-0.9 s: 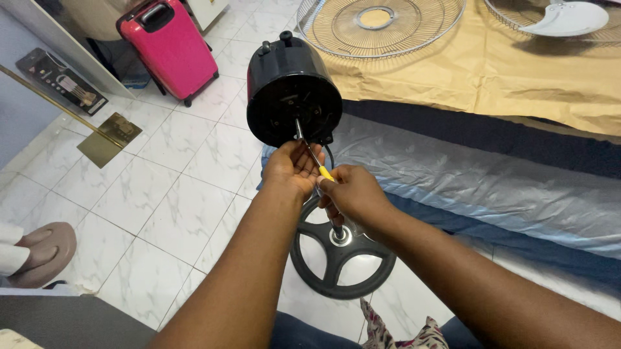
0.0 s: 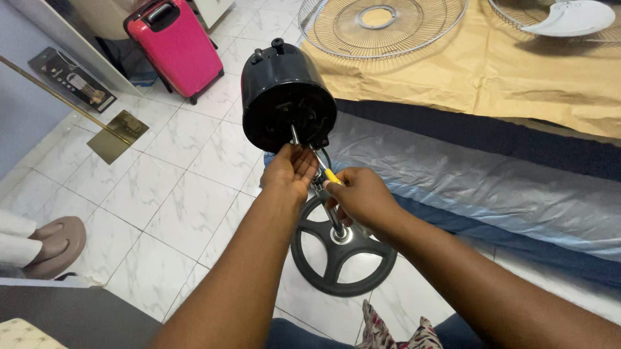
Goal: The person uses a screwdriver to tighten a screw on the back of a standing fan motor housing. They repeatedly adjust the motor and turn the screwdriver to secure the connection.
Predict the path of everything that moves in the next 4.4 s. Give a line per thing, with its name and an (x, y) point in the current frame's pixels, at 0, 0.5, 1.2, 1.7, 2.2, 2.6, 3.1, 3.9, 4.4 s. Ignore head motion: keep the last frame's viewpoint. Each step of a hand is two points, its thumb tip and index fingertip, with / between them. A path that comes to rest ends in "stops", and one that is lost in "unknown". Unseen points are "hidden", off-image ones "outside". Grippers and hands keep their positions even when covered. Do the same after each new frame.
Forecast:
yellow-handled screwdriver: (332, 176) (338, 171) (334, 161) (337, 145) (354, 152) (344, 164) (337, 165) (330, 159) (322, 163)
left hand: (287, 143)/(299, 147) (292, 146)/(300, 146) (306, 177)/(309, 173) (301, 155)/(301, 151) (295, 145)/(294, 140) (298, 134)/(295, 132) (295, 137)/(290, 134) (286, 154)/(286, 152) (288, 165)/(288, 146)
right hand: (326, 184)/(328, 194) (332, 180)/(333, 187) (313, 175)/(312, 174) (311, 152)/(315, 146) (327, 162)/(330, 158) (329, 181)/(328, 180) (326, 180)/(327, 183) (298, 154)/(297, 152) (299, 147)/(296, 144)

